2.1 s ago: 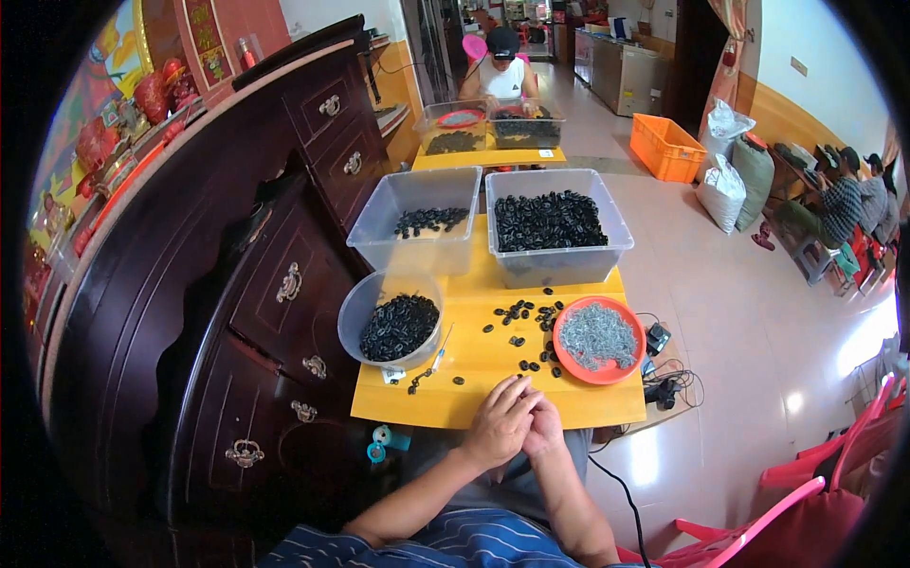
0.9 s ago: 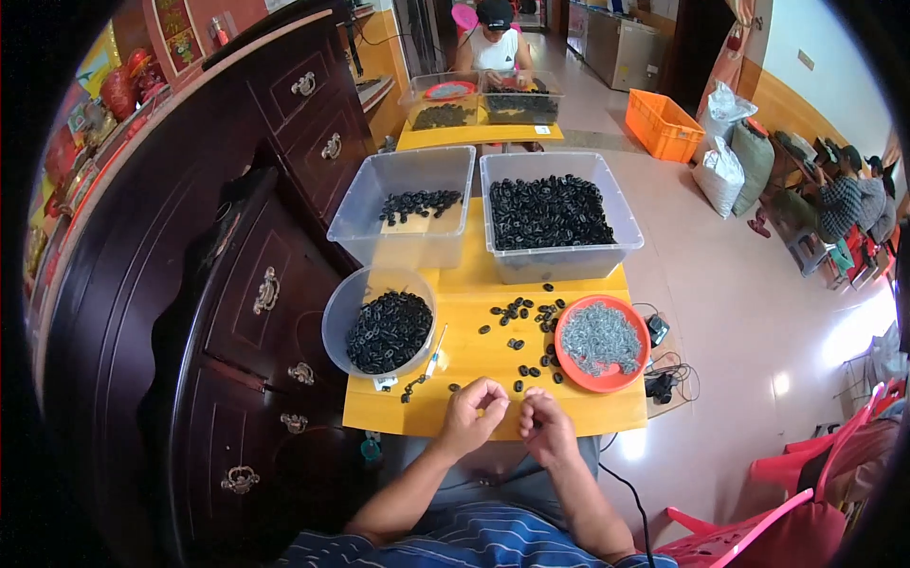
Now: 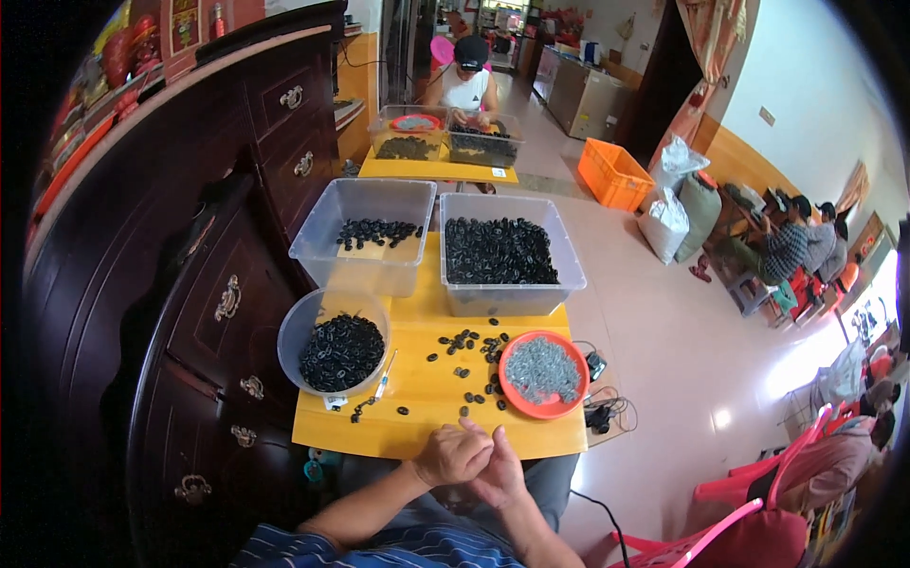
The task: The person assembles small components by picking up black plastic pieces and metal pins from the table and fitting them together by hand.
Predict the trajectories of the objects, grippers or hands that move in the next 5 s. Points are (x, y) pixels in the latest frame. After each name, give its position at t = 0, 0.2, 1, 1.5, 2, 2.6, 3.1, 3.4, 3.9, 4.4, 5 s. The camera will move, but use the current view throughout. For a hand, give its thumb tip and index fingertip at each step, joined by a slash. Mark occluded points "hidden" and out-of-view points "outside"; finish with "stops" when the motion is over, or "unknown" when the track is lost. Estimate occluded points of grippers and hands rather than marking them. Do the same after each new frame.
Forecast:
black oval plastic piece: hidden hidden hidden hidden (462, 437) (464, 435) (464, 435) (466, 434) (466, 435) (465, 435) (490, 427)
small metal pin: hidden hidden hidden hidden hidden (456, 432) (457, 431) (462, 434) (461, 435) (463, 435) (487, 428)
left hand: (486, 444)/(484, 444) (490, 438)/(489, 436) (453, 411)/(451, 411) (445, 416)/(445, 417) (449, 434)/(449, 434) (449, 431)/(448, 431) (450, 432)/(450, 431) (455, 432)/(456, 432) (454, 432)/(455, 433) (457, 433)/(458, 433) (465, 420)/(468, 404)
right hand: (502, 427)/(463, 422) (500, 425)/(465, 420) (455, 445)/(445, 440) (458, 439)/(452, 435) (465, 440)/(461, 432) (465, 437)/(463, 432) (467, 439)/(463, 432) (471, 435)/(471, 431) (470, 434)/(469, 430) (468, 434)/(468, 431) (496, 426)/(495, 420)

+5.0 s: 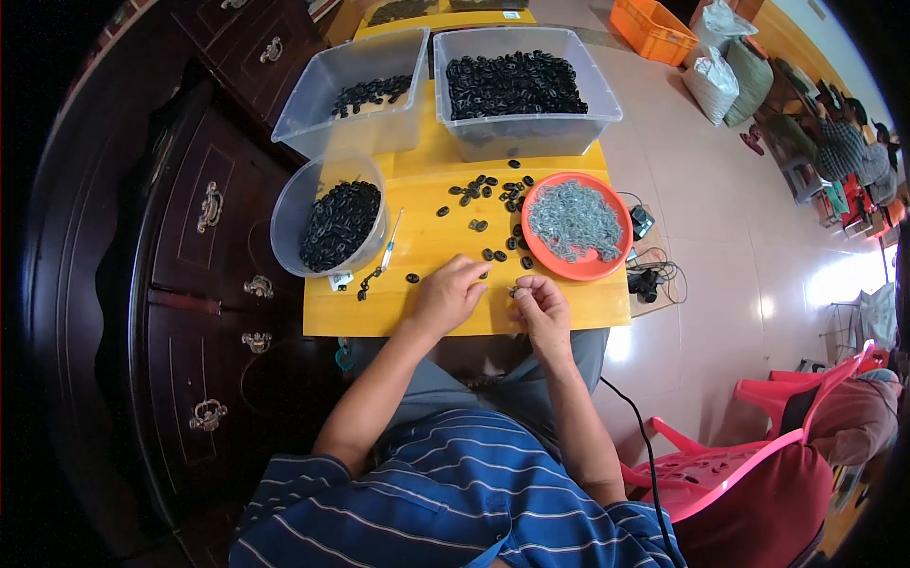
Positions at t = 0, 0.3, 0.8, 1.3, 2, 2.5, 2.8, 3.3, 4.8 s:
black oval plastic piece: (513, 291) (513, 291) (514, 290) (513, 292) (503, 296) (500, 298) stops
black oval plastic piece: (483, 275) (481, 280) (478, 287) (486, 291) (490, 293) (495, 296) stops
left hand: (483, 283)/(486, 264) (482, 280)/(484, 270) (476, 288)/(481, 278) (483, 298)/(488, 283) (486, 302)/(493, 285) (490, 304)/(499, 288) (489, 304)/(500, 289) (501, 307)/(508, 275) (495, 308)/(498, 292)
right hand: (520, 290)/(520, 283) (521, 290)/(520, 283) (520, 289)/(519, 283) (519, 290)/(518, 284) (508, 295)/(507, 290) (507, 296)/(507, 291) (506, 299)/(504, 296) (507, 293)/(501, 296) (509, 294)/(502, 304)

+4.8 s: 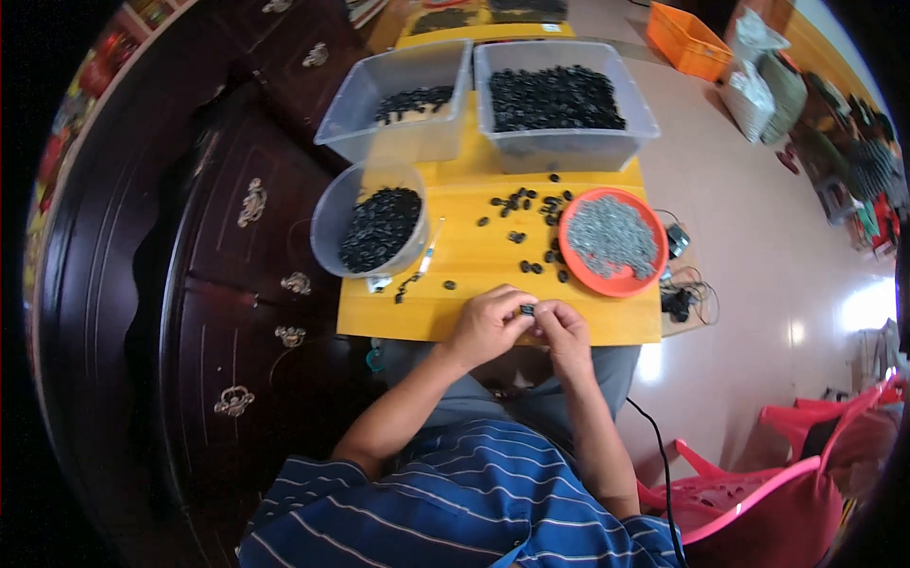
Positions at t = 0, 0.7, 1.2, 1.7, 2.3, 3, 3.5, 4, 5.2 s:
black oval plastic piece: (528, 310) (508, 320) (515, 316) (522, 310) (519, 315) hidden hidden hidden hidden
black oval plastic piece: (528, 310) (508, 320) (515, 316) (522, 310) (519, 315) hidden hidden hidden hidden
left hand: (526, 320)/(530, 304) (508, 326)/(511, 321) (517, 311)/(529, 294) (518, 320)/(527, 301) (515, 319)/(523, 304) (418, 128)/(420, 99) (508, 247)/(511, 233) (515, 291)/(513, 288) (581, 270)/(587, 262)
right hand: (541, 306)/(533, 315) (554, 300)/(544, 308) (528, 306)/(508, 311) (533, 309)/(513, 311) (527, 315)/(510, 320) (518, 316)/(508, 316) (517, 315)/(507, 314) (537, 298)/(520, 302) (527, 324)/(530, 320)

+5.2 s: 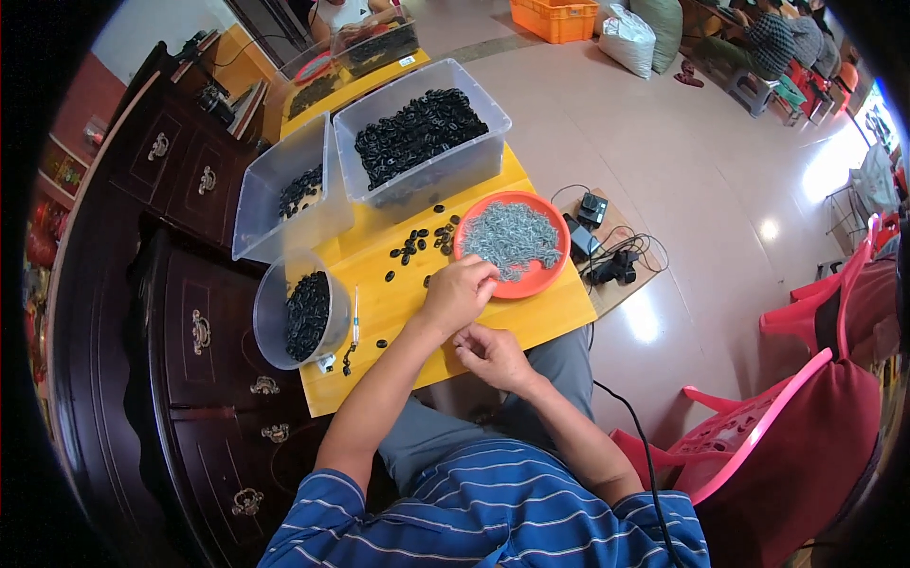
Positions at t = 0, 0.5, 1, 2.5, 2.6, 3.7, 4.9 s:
left hand: (492, 283)/(494, 273) (506, 280)/(502, 278) (501, 266)/(498, 264) (470, 326)/(469, 326) (470, 328)/(469, 329) (437, 330)/(443, 334) (446, 332)/(445, 332)
right hand: (461, 352)/(463, 348) (460, 354)/(455, 346) (465, 337)/(466, 342) (484, 319)/(485, 323) (485, 317)/(485, 322) (464, 322)/(462, 318) (462, 332)/(462, 329)

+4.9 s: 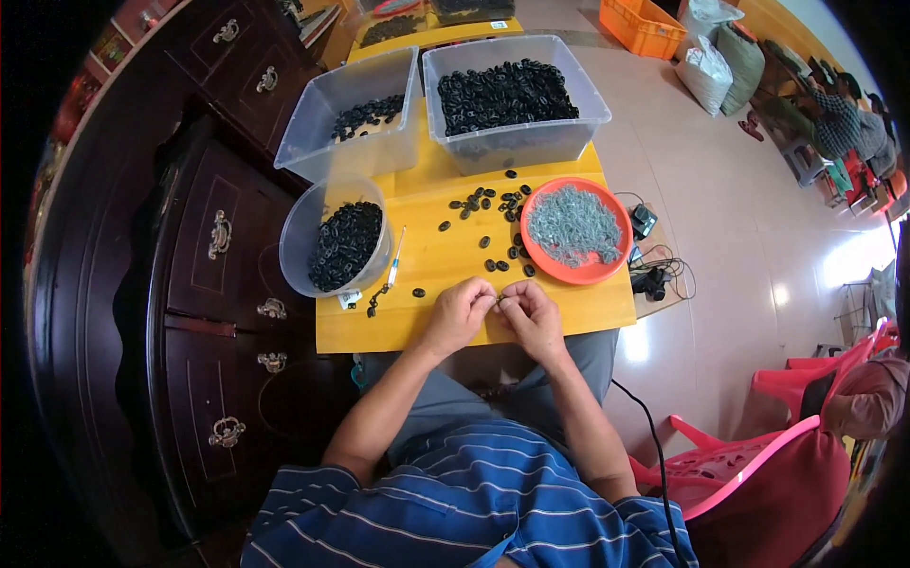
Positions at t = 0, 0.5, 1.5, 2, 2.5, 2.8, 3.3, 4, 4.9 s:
black oval plastic piece: (491, 266) (491, 266) (479, 273) (474, 282) (476, 286) (477, 287) (476, 288) (473, 289) (486, 292)
left hand: (489, 298)/(488, 298) (490, 300)/(488, 298) (483, 279)/(476, 271) (475, 286)/(477, 276) (477, 288)/(477, 282) (480, 293)/(478, 282) (480, 298)/(479, 284) (474, 292)/(474, 284) (486, 299)/(487, 287)

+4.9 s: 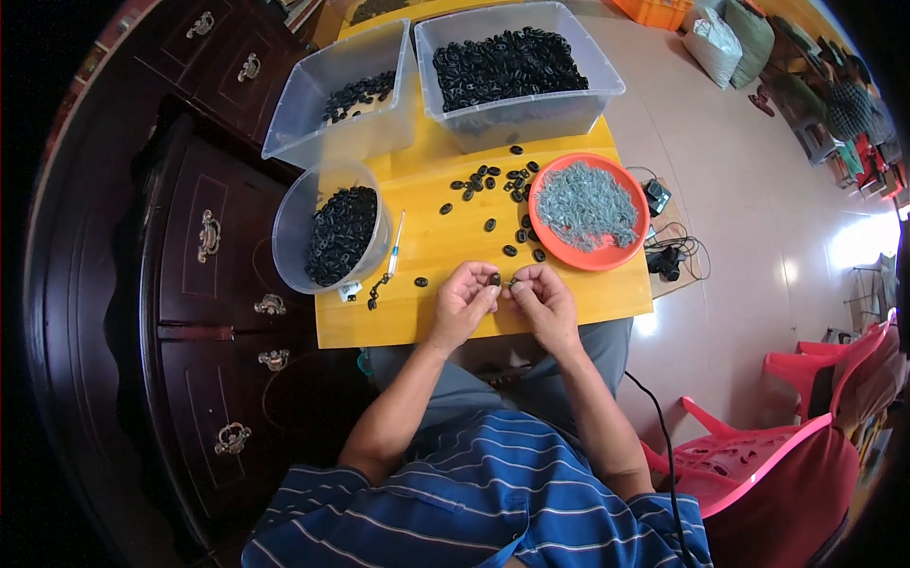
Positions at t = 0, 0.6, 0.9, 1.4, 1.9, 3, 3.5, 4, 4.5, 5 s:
black oval plastic piece: (493, 280) (499, 281) (493, 279) (483, 277) (472, 280) (499, 287) (504, 291) stops
left hand: (494, 287)/(494, 274) (499, 292)/(500, 275) (496, 290)/(494, 272) (486, 283)/(485, 272) (473, 282)/(474, 275) (501, 298)/(499, 278) (504, 302)/(507, 284) (513, 310)/(511, 272) (507, 304)/(510, 283) (506, 298)/(510, 282)
right hand: (517, 285)/(516, 280) (519, 285)/(518, 280) (525, 282)/(525, 278) (537, 285)/(535, 280) (518, 284)/(519, 278) (518, 288)/(515, 286) (513, 294)/(510, 288) (517, 289)/(509, 290) (522, 290)/(516, 292) (523, 288)/(517, 290)

